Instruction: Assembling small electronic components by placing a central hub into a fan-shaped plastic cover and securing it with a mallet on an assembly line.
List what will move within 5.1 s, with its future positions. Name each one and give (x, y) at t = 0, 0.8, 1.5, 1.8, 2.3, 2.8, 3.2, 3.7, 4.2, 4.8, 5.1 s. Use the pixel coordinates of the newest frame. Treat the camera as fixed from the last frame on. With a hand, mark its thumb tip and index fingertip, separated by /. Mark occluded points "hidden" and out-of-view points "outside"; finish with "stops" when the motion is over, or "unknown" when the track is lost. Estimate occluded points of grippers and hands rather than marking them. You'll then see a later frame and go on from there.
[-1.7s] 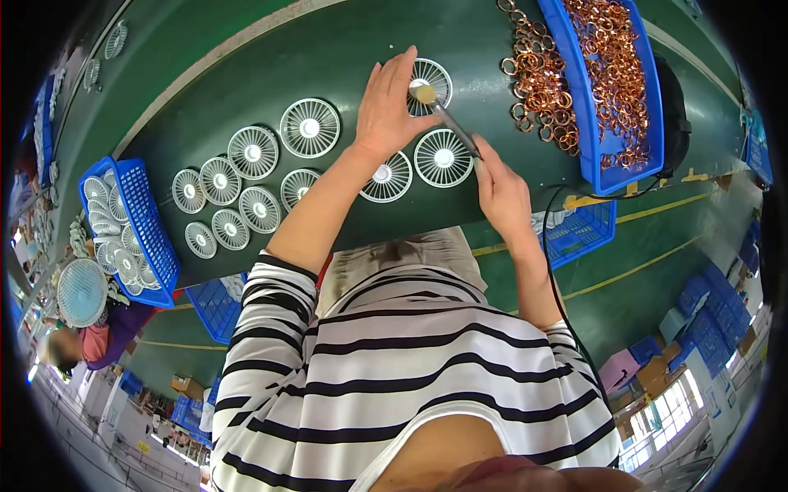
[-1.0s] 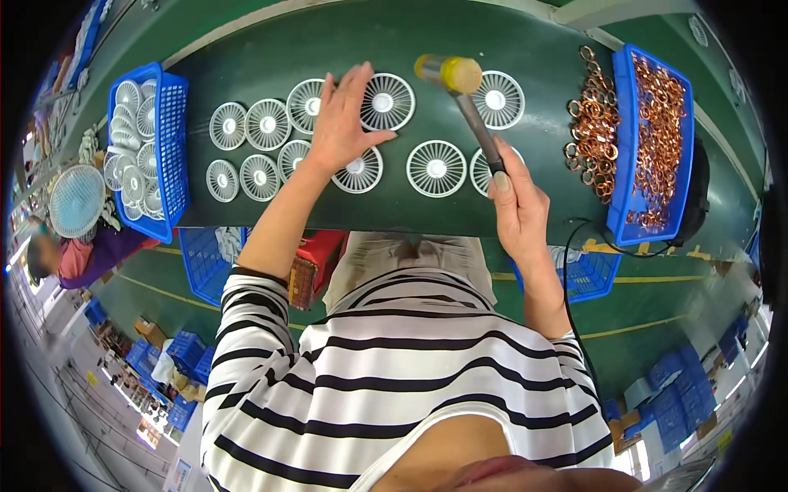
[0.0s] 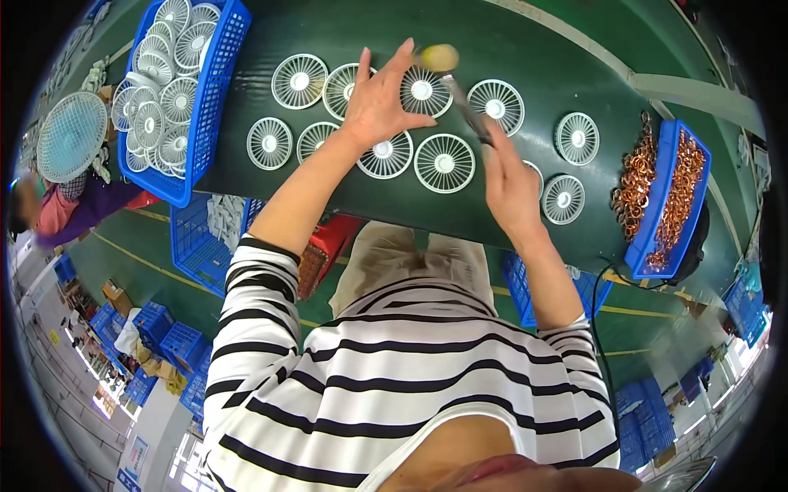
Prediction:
yellow-headed mallet: (463, 105) (411, 98) (398, 82) (354, 82) (344, 92) (614, 145) (607, 160) stops
white round fan cover: (299, 81) (299, 81) (299, 81) (308, 82) (314, 81) (245, 135) (348, 82) outside stops
white round fan cover: (350, 91) (350, 91) (350, 91) (350, 91) (350, 91) (350, 91) (391, 61) (397, 29) outside outside outside
white round fan cover: (495, 108) (495, 108) (495, 108) (495, 108) (495, 108) (495, 108) (495, 108) (495, 108) outside outside outside
white round fan cover: (577, 138) (577, 138) (577, 138) (577, 138) (577, 138) (577, 138) (534, 82) (522, 68) outside outside outside
white round fan cover: (270, 144) (270, 144) (270, 144) (270, 144) (270, 144) (270, 144) (303, 113) (354, 74) outside outside outside
white round fan cover: (319, 146) (319, 146) (319, 146) (319, 146) (319, 146) (319, 146) (386, 130) (395, 119) outside hidden hidden
white round fan cover: (383, 149) (383, 149) (383, 149) (383, 149) (383, 149) (383, 149) (443, 132) (450, 123) hidden hidden hidden
white round fan cover: (445, 162) (445, 162) (445, 162) (445, 162) (445, 162) (445, 162) (445, 162) (445, 162) outside hidden hidden
white round fan cover: (524, 182) (524, 182) (524, 182) (524, 182) (524, 182) (524, 182) (524, 182) (497, 173) outside outside outside
white round fan cover: (563, 199) (563, 199) (563, 199) (563, 199) (563, 199) (563, 199) (563, 199) (548, 139) outside outside outside
left hand: (430, 121)/(411, 42) (380, 115)/(340, 46) (330, 105)/(284, 54) (335, 107)/(288, 52) (332, 100)/(290, 55) (263, 145)/(227, 130) (379, 98)/(347, 67) (426, 172)/(385, 102) outside (167, 75)/(151, 19) (185, 54)/outside
right hand: (484, 152)/(486, 121) (433, 138)/(430, 113) (423, 116)/(422, 97) (379, 102)/(380, 84) (368, 115)/(372, 97) (607, 173)/(621, 169) (515, 98)/(531, 80) (462, 190)/(518, 151) outside (532, 107)/(533, 95) (536, 106)/(536, 95)

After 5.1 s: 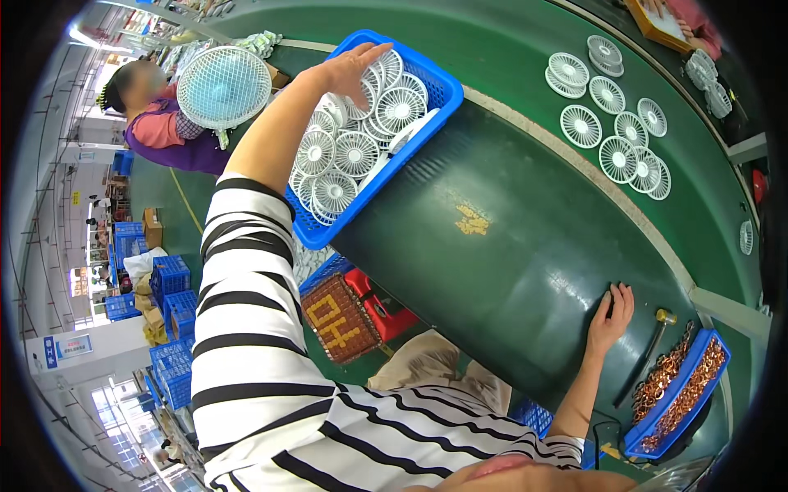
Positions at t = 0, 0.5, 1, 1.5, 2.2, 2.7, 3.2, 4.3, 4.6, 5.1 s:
white round fan cover: hidden (364, 111) (420, 175) (483, 246) (547, 317) (605, 362) (606, 361) (601, 348) stops
white round fan cover: hidden hidden (428, 154) (476, 222) (480, 231) (480, 231) (480, 231) (480, 231) (467, 217) (580, 352)
white round fan cover: hidden hidden (437, 147) (474, 207) (474, 214) stops
white round fan cover: hidden hidden (441, 137) (470, 193) stops
copper-colored ring: hidden hidden hidden hidden (621, 342) (606, 363) (604, 357) hidden hidden hidden
copper-colored ring: hidden hidden hidden hidden hidden hidden hidden hidden (618, 359) (601, 387)
left hand: (361, 104)/(392, 42) (374, 122)/(364, 78) (418, 156)/(410, 141) (491, 256)/(482, 214) (543, 306)/(530, 298) (594, 354)/(595, 342) (590, 367)/(592, 340) (580, 358)/(597, 341) (479, 223)/(451, 186) (574, 338)/(570, 332)
right hand: (610, 296)/(614, 287) (616, 302)/(619, 294) (625, 319)/(631, 313) (651, 359)/(649, 361) (616, 347)/(619, 346) (598, 373)/(605, 371) (595, 366)/(601, 362) (612, 371)/(609, 373) (619, 361)/(624, 364) (593, 390)/(602, 392)

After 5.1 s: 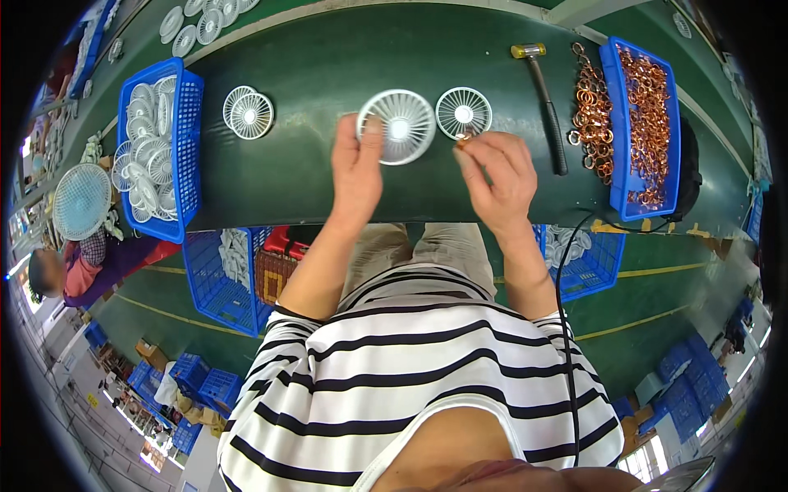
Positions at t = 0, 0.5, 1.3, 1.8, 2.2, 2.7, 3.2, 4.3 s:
white round fan cover: (396, 127) (417, 149) (441, 169) (458, 183) (463, 180) (457, 160) (452, 156) (461, 212)
copper-colored ring: (464, 141) (419, 150) (442, 171) (458, 188) (459, 190) (460, 165) (466, 166) (459, 219)
left hand: (374, 120)/(379, 121) (403, 146)/(400, 120) (431, 155)/(435, 139) (450, 176)/(448, 151) (456, 193)/(456, 155) (448, 153)/(445, 132) (432, 149)/(437, 130) (455, 219)/(454, 181)
right hand: (461, 153)/(467, 145) (426, 160)/(431, 153) (442, 183)/(440, 154) (464, 181)/(455, 168) (464, 183)/(464, 160) (463, 178)/(472, 153) (461, 182)/(474, 175) (469, 224)/(462, 195)

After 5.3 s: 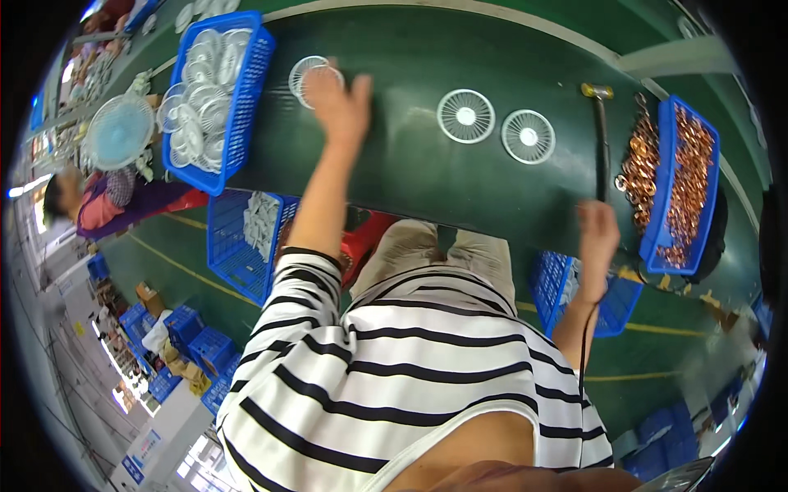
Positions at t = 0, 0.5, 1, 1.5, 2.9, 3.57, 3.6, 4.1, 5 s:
white round fan cover: (323, 86) (336, 92) (521, 172) (534, 177) (537, 196) (543, 202) (544, 202) (533, 193) (541, 185)
copper-colored ring: hidden (562, 193) (512, 178) (506, 179) (515, 194) (515, 201) (515, 200) (511, 205) (529, 203)
left hand: (366, 82)/(333, 64) (335, 93)/(318, 86) (485, 159)/(490, 152) (491, 179)/(496, 148) (501, 178)/(511, 172) (507, 187)/(510, 165) (507, 184)/(509, 159) (502, 202)/(519, 186) (503, 180)/(514, 142)
right hand: (590, 204)/(586, 206) (558, 198)/(563, 198) (508, 191)/(517, 187) (500, 183)/(516, 163) (509, 207)/(516, 188) (506, 220)/(525, 197) (509, 216)/(530, 194) (508, 220)/(518, 212) (521, 221)/(530, 210)

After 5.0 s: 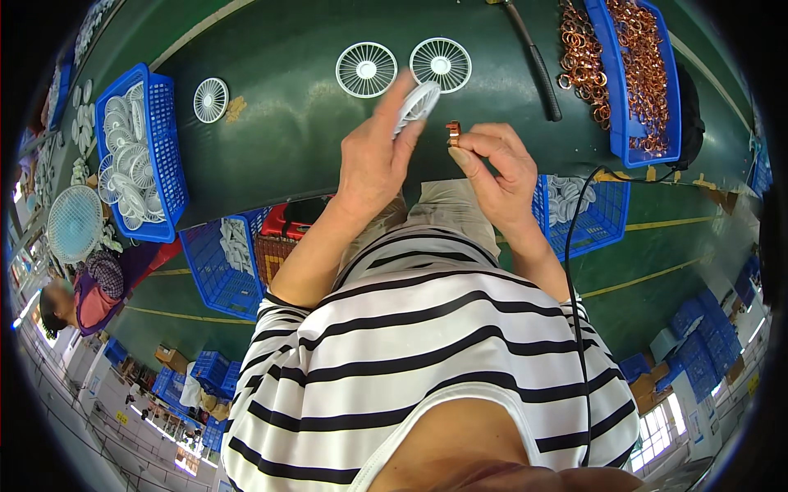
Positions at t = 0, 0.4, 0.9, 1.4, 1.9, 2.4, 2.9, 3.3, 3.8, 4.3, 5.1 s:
white round fan cover: (417, 108) (421, 122) (421, 120) (432, 152) (434, 134) (420, 133) (418, 139) (426, 125) (308, 78) stops
white round fan cover: (211, 100) (211, 100) (211, 100) (211, 100) (211, 100) (211, 100) (211, 100) (211, 100) (211, 100) (211, 109) (390, 109)
copper-colored ring: (453, 134) (445, 131) (431, 124) (435, 135) (439, 145) (426, 134) (429, 149) hidden hidden hidden hidden
copper-colored ring: hidden hidden hidden hidden hidden hidden hidden hidden hidden (503, 97) (405, 111)
left hand: (418, 120)/(409, 76) (390, 105)/(412, 98) (415, 129)/(409, 112) (426, 151)/(429, 118) (430, 147)/(422, 110) (408, 120)/(417, 118) (419, 144)/(416, 116) (420, 142)/(408, 113) (331, 94)/(315, 71) (221, 98)/(183, 117) (369, 99)/(384, 93)
right hand: (452, 156)/(457, 141) (446, 149)/(452, 137) (433, 140)/(439, 132) (434, 167)/(419, 149) (442, 136)/(440, 99) (422, 148)/(420, 122) (435, 151)/(416, 125) (438, 129)/(433, 90) (554, 79)/(559, 87) (498, 102)/(508, 100) (405, 129)/(412, 121)

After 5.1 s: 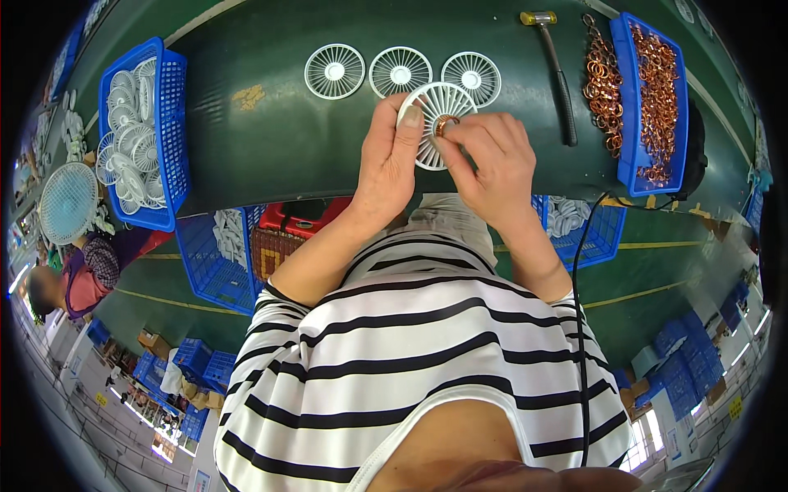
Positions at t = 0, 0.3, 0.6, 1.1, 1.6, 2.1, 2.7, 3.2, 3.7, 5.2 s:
white round fan cover: (437, 125) (441, 134) (452, 167) (468, 176) (271, 84) stops
white round fan cover: hidden hidden hidden hidden hidden (162, 137) (379, 111) (418, 116) (403, 153) (244, 94)
copper-colored ring: (445, 127) (447, 133) (447, 167) (461, 187) hidden hidden hidden hidden hidden hidden
copper-colored ring: hidden hidden hidden hidden hidden (574, 130) (464, 134) (422, 123) hidden hidden
left hand: (411, 110)/(422, 103) (427, 132)/(426, 115) (430, 149)/(436, 126) (446, 185)/(438, 143) (293, 94)/(273, 78) (163, 155)/(132, 159) (325, 126)/(337, 103) (399, 143)/(397, 106) (407, 166)/(405, 120) (156, 149)/(139, 150)
right hand: (441, 143)/(451, 138) (445, 148)/(452, 138) (446, 179)/(452, 151) (473, 173)/(477, 121) (592, 116)/(594, 120) (581, 122)/(581, 121) (457, 152)/(466, 142) (417, 141)/(426, 134) (422, 178)/(412, 148) (577, 132)/(581, 127)

